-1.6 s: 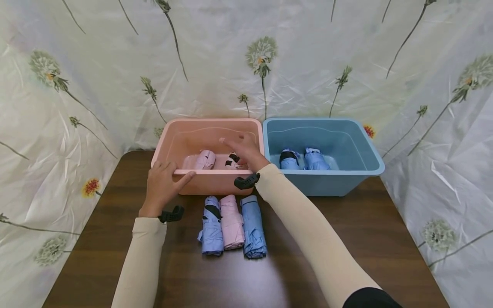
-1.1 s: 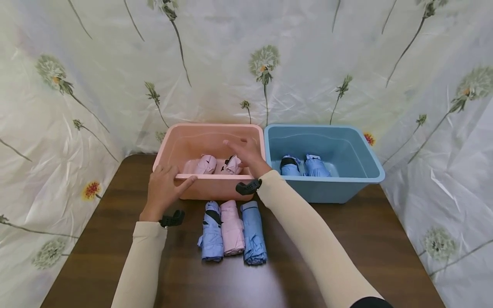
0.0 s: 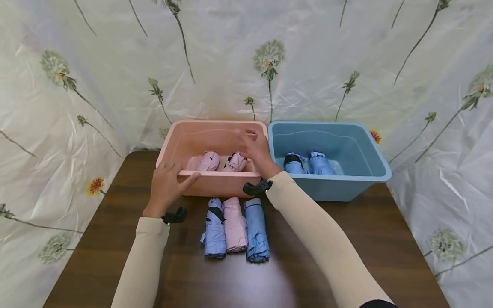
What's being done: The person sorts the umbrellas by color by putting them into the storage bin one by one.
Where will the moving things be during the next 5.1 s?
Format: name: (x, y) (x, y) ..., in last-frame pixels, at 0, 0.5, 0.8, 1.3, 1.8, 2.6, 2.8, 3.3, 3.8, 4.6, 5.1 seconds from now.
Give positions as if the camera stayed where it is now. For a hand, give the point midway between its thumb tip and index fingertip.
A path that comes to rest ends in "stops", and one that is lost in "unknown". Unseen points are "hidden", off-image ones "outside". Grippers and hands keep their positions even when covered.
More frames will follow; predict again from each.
right hand: (251, 130) (255, 132) (261, 136) (271, 148) (283, 168) (278, 192) (278, 198) (273, 209) (270, 214) (258, 218) (260, 221)

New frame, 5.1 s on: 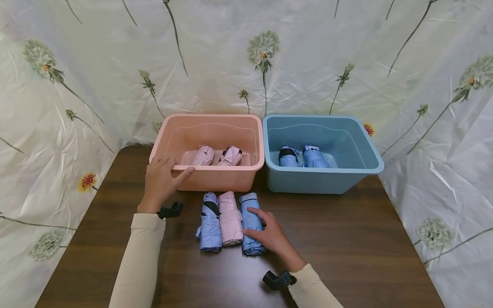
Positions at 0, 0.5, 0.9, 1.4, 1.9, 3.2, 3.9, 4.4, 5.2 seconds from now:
blue folded umbrella: (252, 224) (255, 227) (259, 232) (263, 233) (269, 228) (300, 222) (326, 210) (344, 184) (339, 145)
right hand: (255, 215) (259, 219) (263, 224) (270, 222) (278, 217) (310, 212) (337, 199) (355, 177) (349, 136)

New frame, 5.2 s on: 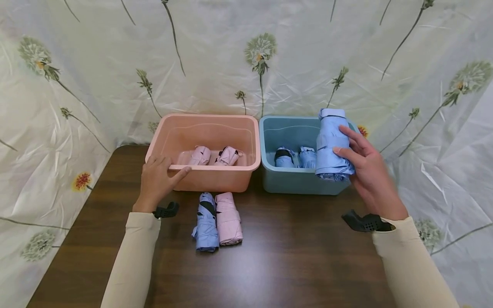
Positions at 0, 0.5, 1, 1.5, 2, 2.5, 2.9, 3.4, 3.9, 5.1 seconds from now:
blue folded umbrella: (334, 145) (325, 136) (315, 137) (311, 142) (311, 144) (295, 157) stops
right hand: (343, 138) (333, 129) (325, 130) (321, 135) (319, 138) (325, 135) (326, 134) (328, 131) (331, 127) (310, 136)

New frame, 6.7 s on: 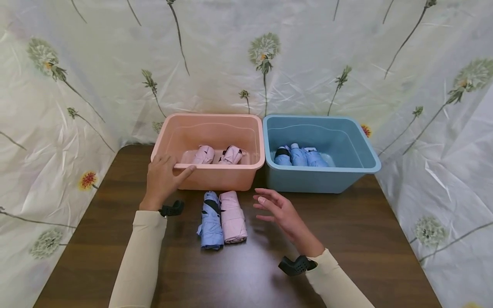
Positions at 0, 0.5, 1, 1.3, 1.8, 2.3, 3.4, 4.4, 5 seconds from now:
right hand: (267, 192) (258, 203) (254, 206) (252, 204) (250, 205) (246, 206) (238, 212) (246, 209) (246, 206)

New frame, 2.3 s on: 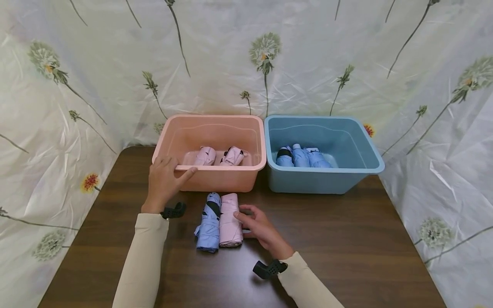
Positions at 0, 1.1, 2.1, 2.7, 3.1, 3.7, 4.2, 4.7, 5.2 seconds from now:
pink folded umbrella: (230, 220) (229, 222) (235, 219) (233, 217) (231, 215) (233, 200) (231, 177) (229, 157) (223, 143)
right hand: (247, 208) (240, 213) (248, 210) (247, 208) (245, 207) (248, 193) (247, 169) (246, 150) (240, 135)

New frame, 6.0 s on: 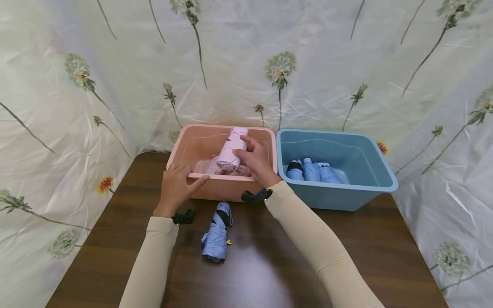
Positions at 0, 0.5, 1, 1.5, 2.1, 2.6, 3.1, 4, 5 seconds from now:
pink folded umbrella: (233, 149) (235, 152) (227, 165) stops
right hand: (247, 143) (247, 147) (249, 145) (249, 144) (248, 145) (247, 144) (246, 147) (243, 175) (239, 203)

